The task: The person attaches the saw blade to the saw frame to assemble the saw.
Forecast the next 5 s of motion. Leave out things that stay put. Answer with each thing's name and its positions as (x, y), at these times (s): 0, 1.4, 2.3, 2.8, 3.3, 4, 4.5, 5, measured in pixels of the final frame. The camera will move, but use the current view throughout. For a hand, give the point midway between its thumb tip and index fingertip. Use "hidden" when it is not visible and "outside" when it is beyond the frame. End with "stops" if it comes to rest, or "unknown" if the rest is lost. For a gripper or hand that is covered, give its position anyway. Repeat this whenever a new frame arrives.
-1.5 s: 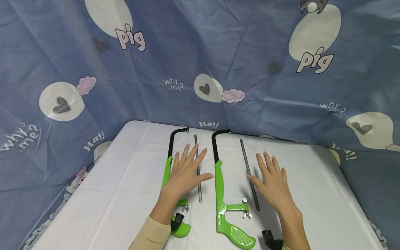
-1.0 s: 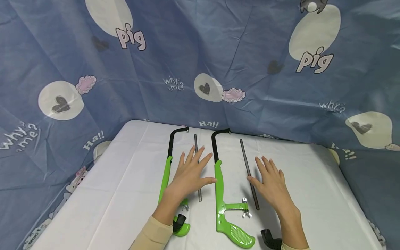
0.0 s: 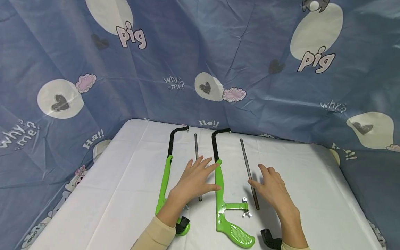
left hand: (216, 176) (224, 193) (229, 204) (227, 208) (225, 211) stops
right hand: (250, 172) (250, 187) (249, 193) stops

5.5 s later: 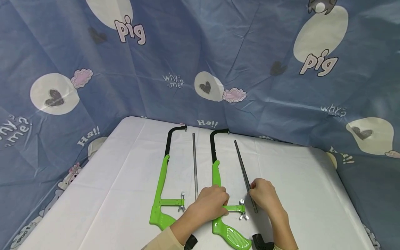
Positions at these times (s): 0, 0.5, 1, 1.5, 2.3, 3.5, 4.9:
thin gray saw blade: (245, 176) (245, 174) (244, 169) (243, 165) (241, 164) (238, 164) (237, 163)
right hand: (249, 192) (248, 190) (246, 184) (245, 181) (242, 178) (240, 178) (237, 179)

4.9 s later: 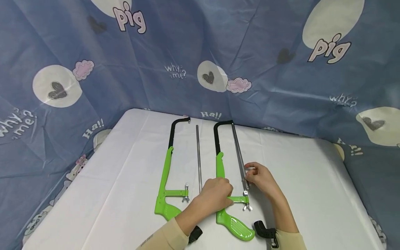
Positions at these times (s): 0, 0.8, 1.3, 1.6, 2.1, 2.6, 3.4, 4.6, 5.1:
left hand: (225, 201) (227, 201) (230, 200) (236, 204) (238, 203) stops

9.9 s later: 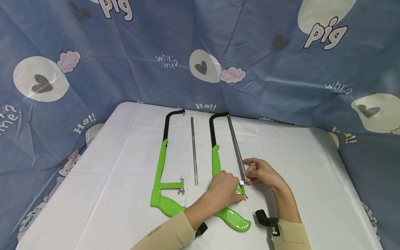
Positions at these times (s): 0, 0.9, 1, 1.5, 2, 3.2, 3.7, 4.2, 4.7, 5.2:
left hand: (234, 195) (230, 191) (230, 191) (230, 191) (230, 191) (230, 191) (229, 190) (220, 174) (215, 168) (213, 160)

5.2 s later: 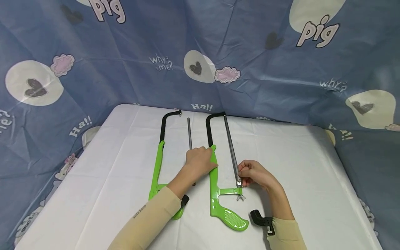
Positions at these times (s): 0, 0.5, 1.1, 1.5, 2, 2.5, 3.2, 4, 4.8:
left hand: (209, 160) (209, 154) (209, 153) (210, 154) (210, 153) (210, 153) stops

